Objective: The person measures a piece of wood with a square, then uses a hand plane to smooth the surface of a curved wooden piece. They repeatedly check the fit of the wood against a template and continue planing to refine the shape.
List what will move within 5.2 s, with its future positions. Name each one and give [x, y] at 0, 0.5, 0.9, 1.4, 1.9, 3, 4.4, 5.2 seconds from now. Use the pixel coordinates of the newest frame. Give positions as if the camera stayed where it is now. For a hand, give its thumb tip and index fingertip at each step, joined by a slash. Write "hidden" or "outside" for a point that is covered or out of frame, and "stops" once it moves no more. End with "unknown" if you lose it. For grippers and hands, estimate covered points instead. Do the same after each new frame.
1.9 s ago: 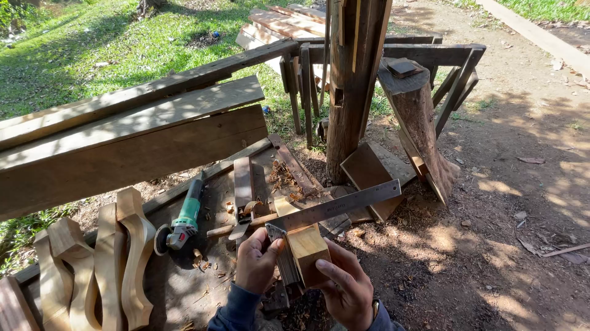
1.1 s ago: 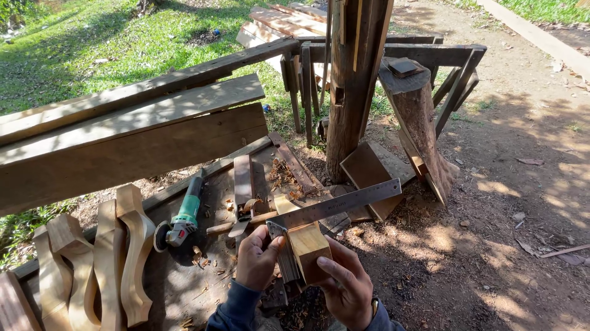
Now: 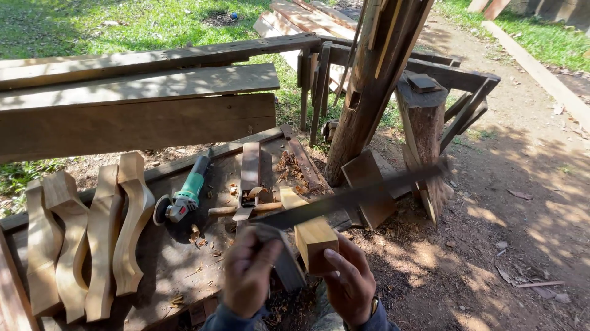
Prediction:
metal try square: [323, 206] [225, 215] [225, 219] [229, 222] [233, 223] [236, 225] [232, 224] [229, 230]
left hand: [273, 242]/[278, 242] [204, 263]/[206, 253] [206, 265]/[205, 254] [210, 266]/[212, 257] [214, 266]/[215, 256] [217, 266]/[218, 255] [217, 264]/[219, 261] [210, 269]/[213, 264]
right hand: [319, 268]/[328, 249] [316, 270]/[326, 249] [304, 262]/[341, 255] [294, 266]/[337, 253] [292, 265]/[335, 252] [289, 265]/[333, 253] [297, 258]/[342, 249] [307, 274]/[354, 245]

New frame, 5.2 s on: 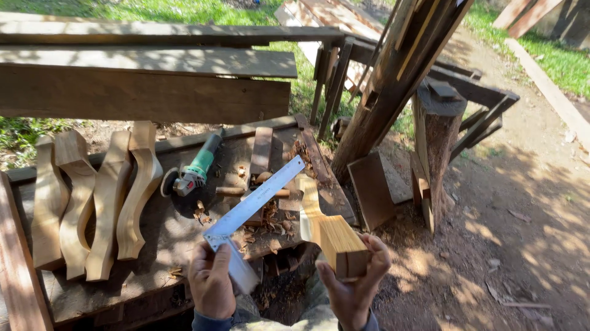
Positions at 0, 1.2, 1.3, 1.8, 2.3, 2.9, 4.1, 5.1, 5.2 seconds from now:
metal try square: [245, 210] [190, 234] stops
curved pale wooden leg: [324, 228] [315, 245] [309, 244] [310, 208] [308, 196] [306, 209] [308, 209] [328, 211] [335, 212]
straight reddish wooden board: [17, 257] [45, 228] [31, 235] [47, 257] [266, 202] [277, 217] [279, 210] [264, 199] [277, 208]
left hand: [220, 245]/[224, 240] [71, 274]/[49, 280] [64, 293]/[57, 307] [156, 312]/[151, 306] [281, 277]/[279, 263] [287, 277]/[286, 264] [290, 282]/[288, 267] [283, 283]/[280, 275] [291, 283]/[288, 275]
right hand: [319, 263]/[369, 241] [341, 269]/[305, 283] [334, 270]/[302, 283] [314, 273]/[304, 279] [306, 264]/[301, 276] [304, 276]/[300, 272] [307, 283]/[306, 270] [325, 278]/[329, 256] [330, 265]/[333, 252]

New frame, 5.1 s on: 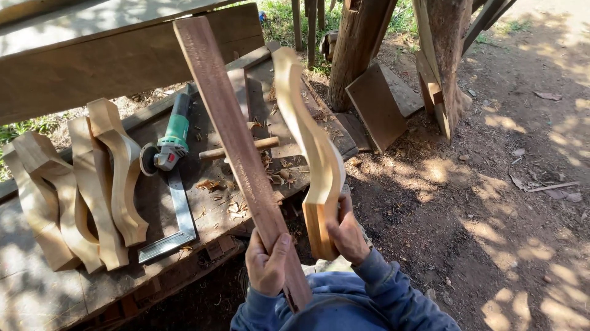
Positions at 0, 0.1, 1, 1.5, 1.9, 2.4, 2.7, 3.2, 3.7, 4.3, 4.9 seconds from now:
curved pale wooden leg: [318, 154] [327, 153] [307, 166] [308, 167] [308, 161] [304, 158] [302, 156] [304, 158] [303, 159] [306, 164] [306, 164]
straight reddish wooden board: [242, 161] [258, 167] [277, 179] [277, 181] [274, 172] [272, 171] [273, 174] stops
left hand: [284, 237]/[281, 229] [292, 235]/[289, 227] [303, 236]/[299, 219] [300, 239]/[297, 221] [295, 235]/[297, 217] stops
right hand: [326, 222]/[329, 198] [330, 209]/[333, 194] [307, 231]/[325, 194] [307, 235]/[329, 196] [323, 225]/[325, 196] [305, 233]/[321, 192] [304, 234]/[325, 192] [319, 224]/[326, 194] [317, 223]/[324, 192] stops

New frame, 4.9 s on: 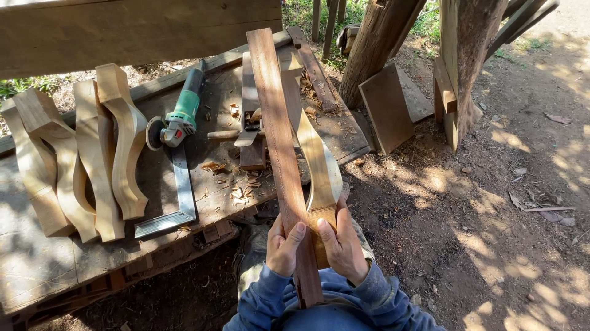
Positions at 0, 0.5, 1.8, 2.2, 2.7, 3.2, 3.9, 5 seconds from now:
curved pale wooden leg: [318, 156] [314, 155] [331, 167] [326, 171] [322, 172] [328, 172] [336, 183] [326, 180]
straight reddish wooden board: [285, 167] [284, 169] [124, 191] [115, 208] [102, 232] [88, 258] stops
wooden hand plane: [252, 115] [252, 115] [252, 115] [252, 115] [252, 115] [252, 115] [265, 105] [280, 172]
left hand: [300, 223]/[302, 205] [300, 223]/[300, 206] [161, 226]/[166, 227] unknown
right hand: [322, 222]/[335, 193] [322, 223]/[336, 195] [344, 201]/[323, 202] [329, 205]/[319, 189] [321, 215]/[324, 187] [341, 201]/[309, 208] [342, 218]/[302, 230] [330, 213]/[295, 219]

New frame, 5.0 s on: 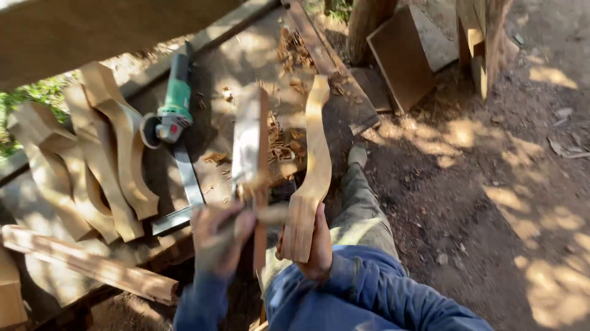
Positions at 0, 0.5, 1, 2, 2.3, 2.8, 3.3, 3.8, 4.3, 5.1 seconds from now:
curved pale wooden leg: [316, 170] [331, 172] [332, 178] [331, 177] [316, 157] [322, 164] [330, 170] [326, 171] [335, 174] [325, 163]
wooden hand plane: [249, 179] [319, 272] [346, 243] [323, 227] [315, 148] [321, 148] [322, 200] [315, 213] [322, 223] [315, 188]
left hand: [254, 224]/[246, 210] [317, 322]/[299, 295] [338, 287]/[323, 267] [323, 278]/[310, 255] [318, 197]/[304, 184] [325, 187]/[308, 174] [322, 250]/[305, 233] [313, 270]/[297, 251] [326, 269]/[313, 247] [326, 228]/[307, 215]
right hand: [323, 206]/[285, 216] [326, 210]/[287, 217] [323, 229]/[295, 231] [325, 212]/[293, 205] [315, 215]/[298, 204] [311, 212]/[286, 216] [312, 207]/[286, 214] [319, 207]/[292, 204] [322, 198]/[293, 194] [308, 215]/[292, 214]

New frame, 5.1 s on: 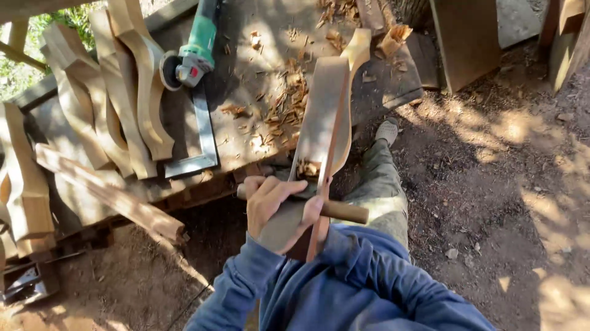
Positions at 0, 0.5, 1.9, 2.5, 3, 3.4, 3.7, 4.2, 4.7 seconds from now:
metal try square: [205, 136] [205, 136] [205, 136] [205, 136] [213, 158] [262, 137] [347, 101] [419, 102] [424, 122]
curved pale wooden leg: [344, 138] [343, 150] [341, 153] [385, 141] [392, 150] [387, 144] [375, 134] [373, 139] [366, 147]
wooden hand plane: [313, 161] [310, 162] [298, 94] [257, 104] stops
left hand: [318, 203]/[302, 187] [310, 228]/[296, 215] [308, 114]/[300, 109] [207, 179]/[188, 167] [217, 183]/[207, 175] unknown
right hand: [316, 188]/[300, 184] [329, 186]/[300, 175] [348, 189]/[314, 185] [424, 222]/[400, 191] [391, 236]/[421, 181] [405, 213]/[416, 154] [397, 185]/[399, 143] [392, 189]/[397, 142] [379, 184]/[388, 138]

